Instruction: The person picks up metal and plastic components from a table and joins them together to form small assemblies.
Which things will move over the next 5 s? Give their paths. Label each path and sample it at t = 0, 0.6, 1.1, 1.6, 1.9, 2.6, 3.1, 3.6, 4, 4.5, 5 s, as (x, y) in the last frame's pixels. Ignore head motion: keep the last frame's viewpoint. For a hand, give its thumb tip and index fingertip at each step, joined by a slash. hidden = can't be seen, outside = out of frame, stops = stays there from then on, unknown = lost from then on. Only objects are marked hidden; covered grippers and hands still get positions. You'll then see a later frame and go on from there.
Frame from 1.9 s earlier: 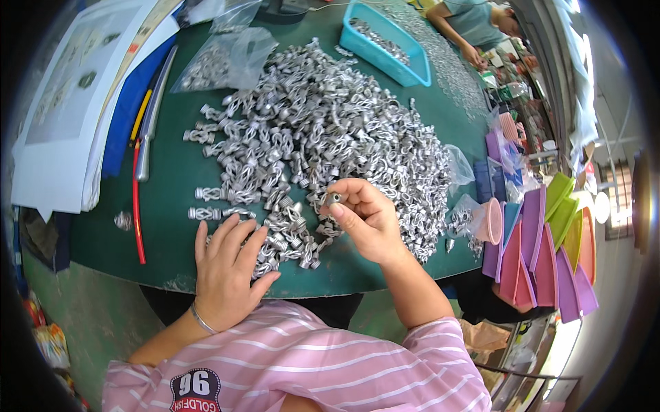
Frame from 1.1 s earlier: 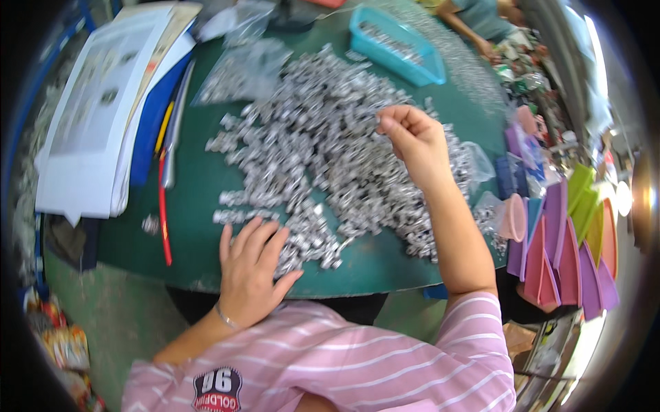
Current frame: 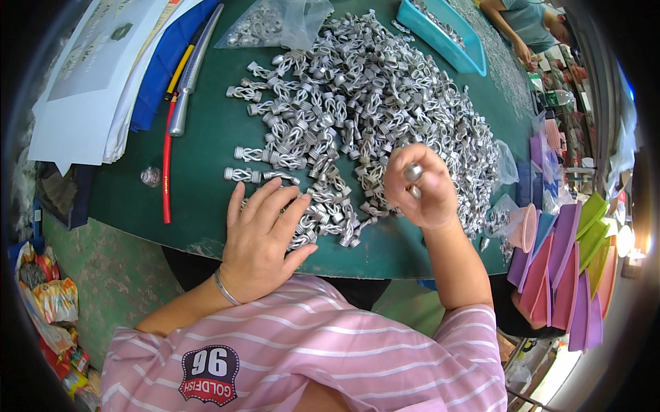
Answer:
small silver cone cap: hidden hidden (332, 153) (380, 172) (394, 158) hidden hidden hidden hidden hidden hidden
small silver cone cap: hidden hidden hidden hidden hidden hidden hidden (293, 120) (330, 129) hidden hidden
right hand: (419, 176)/(401, 171) (338, 150)/(349, 148) (338, 155)/(342, 147) (382, 181)/(367, 167) (407, 154)/(389, 149) (469, 36)/(462, 29) (327, 137)/(311, 127) (298, 126)/(291, 112) (340, 131)/(326, 122) (355, 104)/(343, 96) (355, 84)/(353, 81)

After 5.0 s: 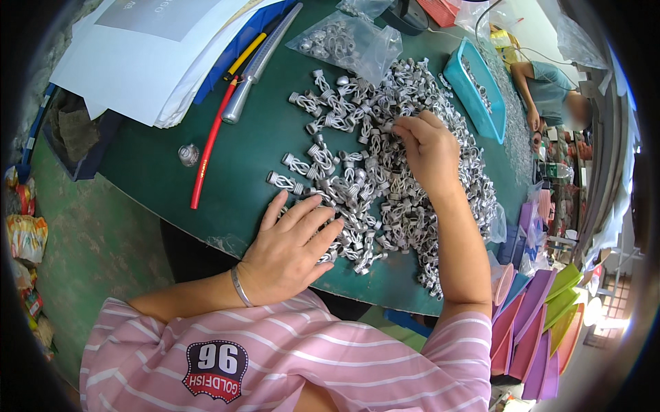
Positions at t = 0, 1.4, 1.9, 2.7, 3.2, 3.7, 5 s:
small silver cone cap: (342, 80) (342, 89) (371, 119) hidden hidden hidden hidden
left hand: (328, 266)/(340, 226) (329, 267)/(339, 226) (328, 266)/(338, 227) (310, 261)/(330, 220) (314, 257)/(330, 216) (314, 250)/(331, 211) (284, 271)/(303, 271)
right hand: (402, 129)/(402, 126) (349, 93)/(353, 86) (367, 128)/(378, 115) (540, 224)/(525, 228) (495, 228)/(495, 227) (459, 245)/(462, 242) (313, 270)/(318, 253)

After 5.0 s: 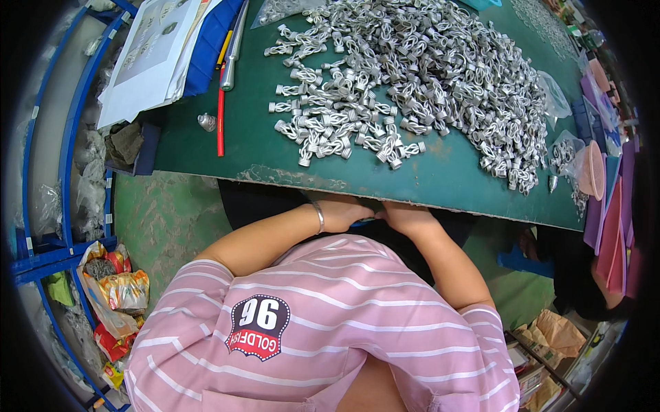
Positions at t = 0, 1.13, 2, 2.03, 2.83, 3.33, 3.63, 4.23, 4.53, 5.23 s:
silver twisted openwork connector: (410, 150) (411, 153) (387, 189) (387, 184) (335, 171) (336, 177) (343, 189) (326, 163) (318, 168) (333, 174)
silver twisted openwork connector: hidden hidden hidden hidden (386, 155) (379, 175) (381, 187) (347, 172) (330, 165) (348, 171)
silver twisted openwork connector: hidden hidden hidden hidden (362, 144) (362, 144) (362, 144) (364, 147) (370, 147) (384, 172)
left hand: (350, 217)/(371, 212) (346, 207)/(356, 196) (377, 203)/(380, 176) (375, 199)/(378, 172) (357, 172)/(351, 174) (370, 190)/(367, 170) (377, 200)/(374, 174) (340, 161)/(353, 154) (349, 172)/(350, 156) (365, 184)/(367, 167)
right hand: (381, 208)/(379, 189) (428, 162)/(423, 146) (397, 192)/(402, 176) (397, 192)/(409, 173) (382, 158)/(393, 142) (393, 189)/(393, 171) (390, 193)/(396, 176) (386, 168)/(388, 155) (383, 162)/(386, 151) (389, 191)/(417, 177)

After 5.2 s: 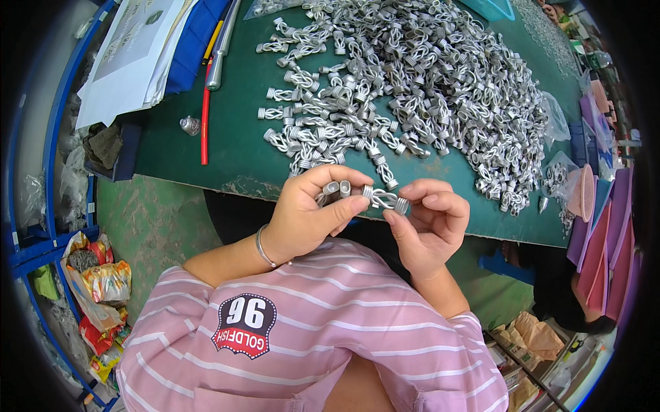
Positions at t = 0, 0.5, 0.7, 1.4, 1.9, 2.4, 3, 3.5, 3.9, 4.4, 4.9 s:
silver twisted openwork connector: (386, 200) (338, 183) (342, 183) hidden hidden hidden hidden hidden hidden hidden hidden
silver twisted openwork connector: (385, 172) (380, 164) (389, 188) (386, 200) (338, 185) hidden hidden hidden hidden hidden hidden
silver twisted openwork connector: hidden hidden hidden hidden (369, 144) (378, 190) (386, 192) (353, 196) hidden hidden hidden
silver twisted openwork connector: hidden hidden hidden hidden hidden hidden hidden hidden (410, 154) (406, 191) (381, 180)
left hand: (363, 205)/(365, 186) (354, 194)/(358, 182) (366, 200)/(365, 176) (374, 204)/(374, 187) (355, 193)/(354, 186) (368, 199)/(366, 181) (368, 195)/(373, 183) (345, 193)/(362, 187) (292, 210)/(297, 207) (357, 182)/(362, 168) (334, 199)/(355, 205)
right hand: (387, 215)/(419, 205) (397, 182)/(401, 172) (410, 185)/(408, 182) (392, 213)/(422, 204) (378, 157)/(383, 145) (400, 194)/(398, 188) (388, 208)/(437, 180) (399, 189)/(396, 183) (419, 167)/(422, 161) (426, 192)/(423, 186) (400, 203)/(413, 198)

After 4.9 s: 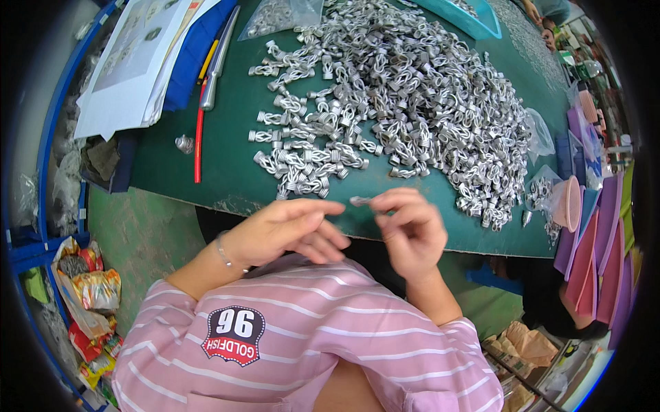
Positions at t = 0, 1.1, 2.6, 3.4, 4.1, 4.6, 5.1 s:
silver twisted openwork connector: (363, 201) (324, 207) (319, 213) hidden hidden hidden hidden
silver twisted openwork connector: hidden (361, 210) (337, 210) hidden hidden hidden hidden
silver twisted openwork connector: hidden hidden (360, 216) (323, 206) (319, 200) hidden hidden
silver twisted openwork connector: hidden hidden (362, 180) (366, 183) (361, 207) (295, 221) hidden
left hand: (319, 218)/(339, 224) (350, 222)/(347, 204) (351, 227)/(352, 206) (346, 211)/(342, 211) (346, 214)/(349, 197) (306, 227)/(321, 226) (301, 189)/(313, 190)
right hand: (381, 223)/(392, 218) (376, 215)/(379, 203) (364, 224)/(366, 210) (373, 194)/(382, 185) (364, 221)/(384, 204) (353, 186)/(348, 173) (375, 192)/(375, 183)

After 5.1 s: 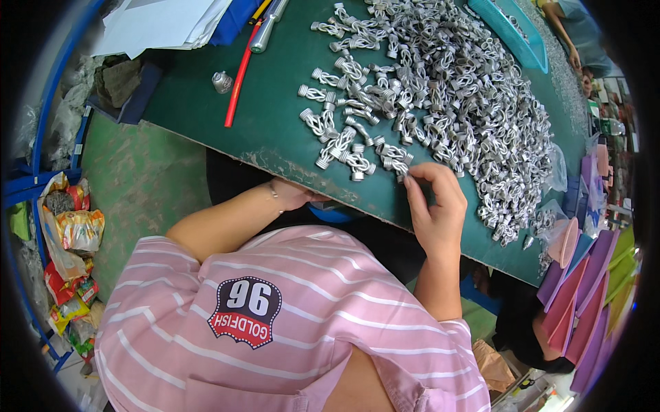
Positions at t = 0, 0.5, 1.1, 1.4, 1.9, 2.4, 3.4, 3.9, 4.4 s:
silver twisted openwork connector: (400, 170) (410, 193) (406, 198) (384, 190) (383, 199) (385, 203) (366, 177) (361, 184) (355, 168)
silver twisted openwork connector: hidden hidden hidden hidden hidden hidden (399, 188) (401, 193) (367, 172)
left hand: (327, 160)/(338, 164) (354, 190)/(359, 176) (382, 186)/(390, 188) (377, 178)/(396, 183) (387, 209)/(404, 180) (388, 209)/(402, 185) (387, 200)/(385, 181) (386, 204)/(397, 179) (382, 181)/(384, 169)
right hand: (412, 181)/(416, 172) (415, 207)/(423, 192) (412, 212)/(438, 214) (410, 193)/(415, 186) (395, 199)/(398, 191) (388, 209)/(390, 203) (404, 200)/(421, 182) (406, 208)/(435, 194) (414, 186)/(427, 176)

